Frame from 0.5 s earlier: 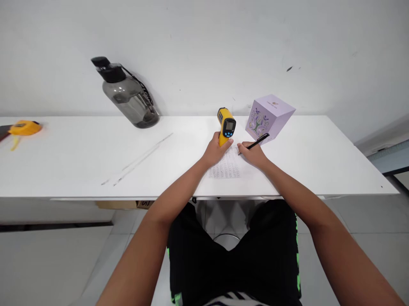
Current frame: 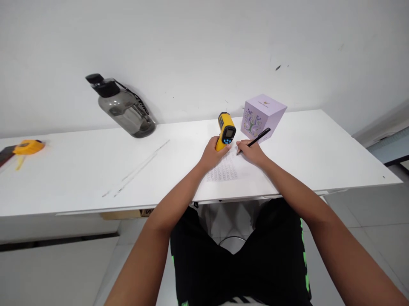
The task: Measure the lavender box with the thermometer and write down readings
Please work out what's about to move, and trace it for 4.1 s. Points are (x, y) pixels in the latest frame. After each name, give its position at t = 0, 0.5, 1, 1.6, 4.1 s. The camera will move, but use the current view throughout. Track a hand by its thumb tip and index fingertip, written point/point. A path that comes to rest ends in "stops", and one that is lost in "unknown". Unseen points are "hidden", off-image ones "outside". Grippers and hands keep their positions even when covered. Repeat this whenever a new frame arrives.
yellow infrared thermometer: (226, 130) (222, 129) (225, 131) (208, 130) (225, 141)
black pen: (254, 141) (242, 154) (224, 151) (224, 151) hidden
lavender box: (263, 117) (263, 117) (263, 117) (260, 119) (244, 119)
left hand: (229, 145)/(223, 143) (227, 145)/(222, 142) (228, 146)/(219, 133) (221, 139)/(210, 135) (233, 153)/(229, 151)
right hand: (236, 142)/(237, 153) (238, 145)/(234, 139) (248, 137)/(242, 134) (254, 130)/(274, 121) (241, 139)/(258, 121)

